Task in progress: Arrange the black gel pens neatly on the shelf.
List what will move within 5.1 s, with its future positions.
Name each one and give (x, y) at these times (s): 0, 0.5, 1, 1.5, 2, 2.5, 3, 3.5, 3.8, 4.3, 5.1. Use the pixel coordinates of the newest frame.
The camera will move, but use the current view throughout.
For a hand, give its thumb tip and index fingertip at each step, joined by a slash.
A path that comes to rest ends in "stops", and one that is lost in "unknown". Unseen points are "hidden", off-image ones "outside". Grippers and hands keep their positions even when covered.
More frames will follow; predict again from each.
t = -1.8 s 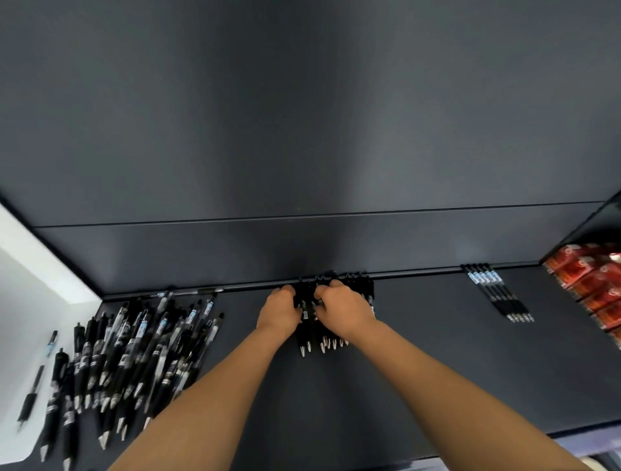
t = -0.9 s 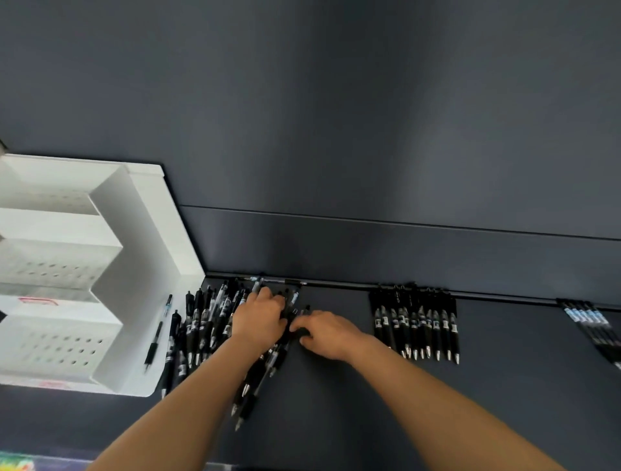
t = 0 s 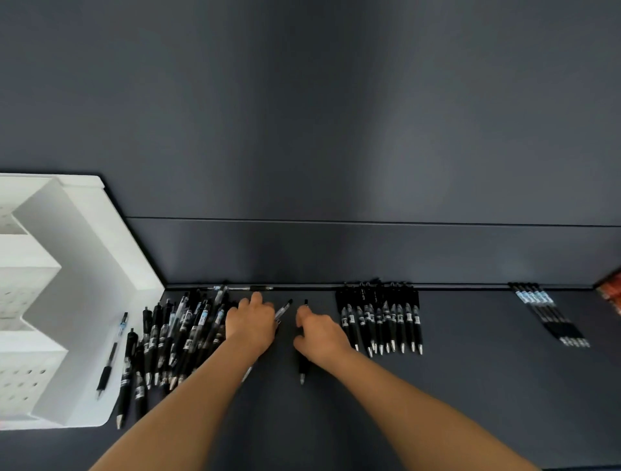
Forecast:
slim clear gel pen with black grip: (304, 343) (322, 334) (501, 312) (550, 307) hidden hidden hidden hidden hidden hidden hidden
slim clear gel pen with black grip: (272, 328) (293, 311) (449, 313) (514, 315) (533, 319) stops
thick black gel pen: hidden hidden hidden hidden hidden hidden hidden (244, 363) (257, 362) (268, 359) (384, 313)
thick black gel pen: hidden hidden hidden hidden hidden hidden hidden hidden hidden (241, 376) (336, 326)
left hand: (275, 318)/(265, 306) (302, 300)/(291, 299) (462, 302)/(464, 286) (523, 312)/(521, 297) (530, 299)/(526, 292) (457, 280)/(449, 275) (277, 323)/(277, 318) (233, 353)/(231, 333) (237, 353)/(237, 332) (246, 353)/(245, 339) (344, 308)/(345, 292)
right hand: (300, 336)/(300, 323) (322, 322)/(322, 307) (501, 310)/(501, 295) (560, 306)/(549, 290) (547, 290)/(541, 285) (466, 278)/(461, 272) (309, 321)/(304, 311) (270, 346)/(263, 330) (293, 341)/(280, 327) (295, 337)/(282, 328) (383, 277)/(379, 287)

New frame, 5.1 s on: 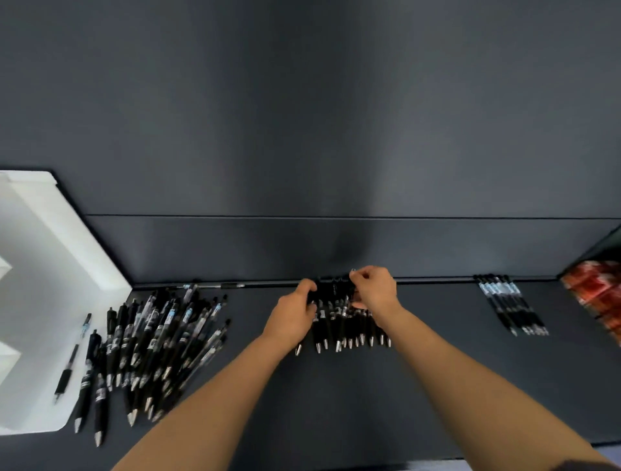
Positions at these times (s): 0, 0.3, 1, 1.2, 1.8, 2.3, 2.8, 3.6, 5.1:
thick black gel pen: (306, 320) (322, 317) hidden hidden hidden hidden hidden hidden hidden
slim clear gel pen with black grip: (207, 400) (207, 400) (207, 400) (207, 400) (218, 381) (285, 346) (433, 318) (517, 306) hidden
bunch of clear gel pens: hidden hidden hidden hidden (212, 354) (248, 325) (400, 311) (499, 304) (481, 307)
left hand: (313, 302)/(315, 286) (330, 302)/(327, 292) (242, 322)/(244, 321) (206, 342)/(207, 332) (209, 353)/(208, 334) (244, 321)/(244, 311) (405, 301)/(399, 302) (494, 297)/(506, 293) (206, 321)/(208, 316)
right hand: (352, 271)/(349, 281) (348, 271)/(353, 274) (265, 320)/(262, 316) (230, 370)/(224, 357) (224, 367)/(228, 363) (285, 332)/(286, 302) (435, 300)/(429, 285) (521, 295)/(517, 288) (249, 317)/(250, 304)

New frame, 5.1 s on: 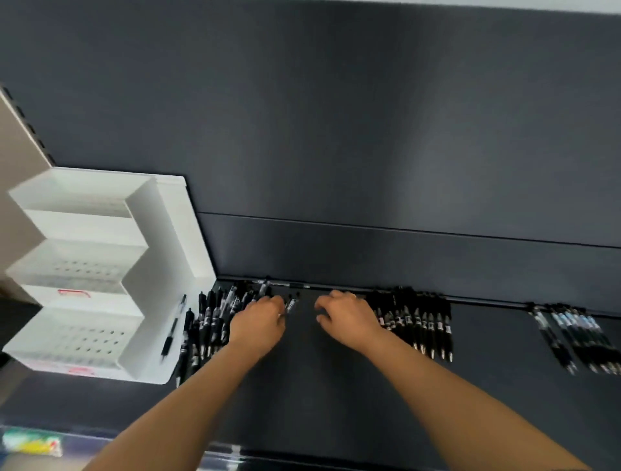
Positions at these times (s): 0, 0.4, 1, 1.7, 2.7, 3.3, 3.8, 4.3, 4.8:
pair of clear gel pens: hidden (269, 326) (303, 321) (315, 331) (314, 330) (361, 318) (476, 321) (523, 317) (566, 336)
thick black gel pen: hidden hidden hidden (294, 328) (266, 327) (334, 309) (421, 323) hidden hidden
left hand: (280, 312)/(280, 308) (254, 314)/(256, 305) (298, 332)/(288, 310) (302, 330)/(292, 319) (261, 322)/(270, 306) (331, 320)/(334, 302) (433, 321)/(429, 310) (484, 323)/(473, 312) (540, 343)/(534, 321)
right hand: (317, 313)/(316, 303) (273, 322)/(269, 306) (313, 311)/(306, 306) (328, 320)/(315, 316) (315, 344)/(321, 323) (358, 325)/(356, 313) (479, 327)/(473, 317) (525, 323)/(519, 307) (562, 335)/(562, 318)

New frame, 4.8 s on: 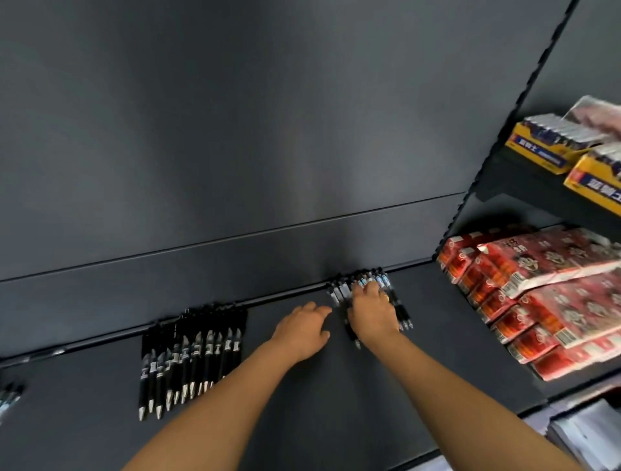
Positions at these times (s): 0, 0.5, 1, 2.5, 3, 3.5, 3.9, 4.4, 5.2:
bunch of clear gel pens: hidden hidden hidden outside (13, 424) (38, 411) (127, 363) (267, 329) (348, 314)
slim clear gel pen with black grip: hidden hidden hidden hidden hidden (48, 409) (152, 357) (317, 319) (377, 308)
left hand: (329, 329)/(330, 303) (340, 330)/(341, 308) (193, 332)/(194, 325) outside outside/(0, 417) (39, 415)/(48, 400) (136, 365)/(129, 367) (270, 326)/(278, 300) (353, 316)/(349, 298)
right hand: (356, 309)/(359, 289) (353, 306)/(357, 296) (221, 318)/(227, 308) outside (39, 410)/(45, 421) (42, 402)/(35, 411) (151, 348)/(148, 355) (313, 312)/(318, 302) (378, 298)/(376, 292)

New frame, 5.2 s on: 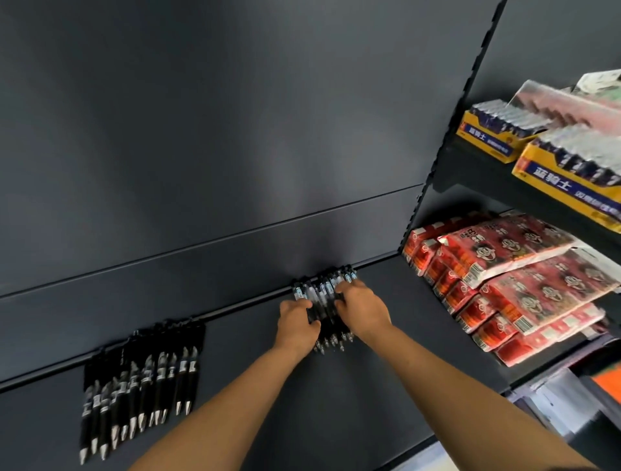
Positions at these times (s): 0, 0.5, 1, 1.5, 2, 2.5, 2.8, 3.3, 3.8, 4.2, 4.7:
slim clear gel pen with black grip: hidden hidden hidden hidden outside outside outside (80, 387) (160, 364) (259, 328) (325, 316)
thick black gel pen: hidden hidden hidden hidden hidden outside outside (22, 434) (106, 398) hidden hidden
left hand: (315, 321)/(311, 301) (269, 314)/(268, 306) (28, 390)/(31, 386) outside outside outside outside (19, 418)/(44, 401) (111, 392)/(119, 364) (207, 347)/(212, 340) (251, 333)/(256, 331)
right hand: (340, 298)/(338, 292) (287, 294)/(290, 289) (68, 369)/(83, 354) outside outside outside outside (71, 394)/(86, 375) (157, 367)/(160, 351) (259, 330)/(259, 315) (327, 312)/(323, 297)

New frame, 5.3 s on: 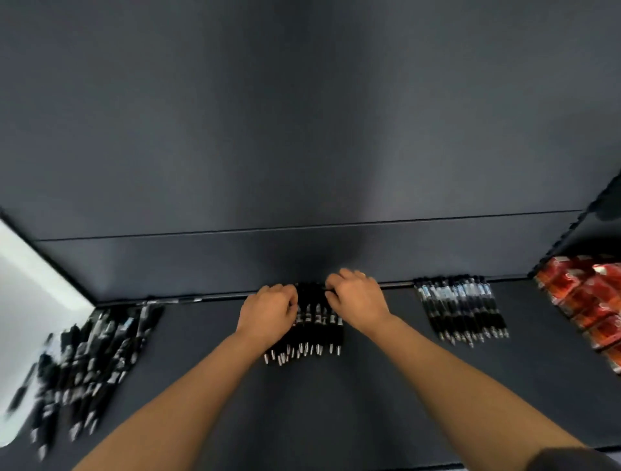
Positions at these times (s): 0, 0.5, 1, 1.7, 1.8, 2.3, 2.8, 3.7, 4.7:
slim clear gel pen with blue label: hidden hidden (130, 337) (171, 322) (174, 319) (276, 298) (354, 301) (431, 307) hidden
thick black gel pen: hidden hidden hidden (143, 344) (152, 342) (244, 319) (291, 322) hidden hidden
left hand: (295, 298)/(295, 297) (130, 334)/(136, 332) (79, 344)/(89, 338) (140, 349)/(140, 336) (146, 344)/(146, 334) (244, 325)/(243, 315) (304, 313)/(300, 314) (380, 304)/(379, 301) (118, 350)/(127, 337)
right hand: (326, 288)/(328, 282) (168, 331)/(171, 322) (121, 348)/(140, 335) (173, 340)/(172, 335) (178, 334)/(176, 332) (272, 309)/(275, 301) (357, 308)/(358, 296) (426, 292)/(426, 285) (149, 357)/(147, 343)

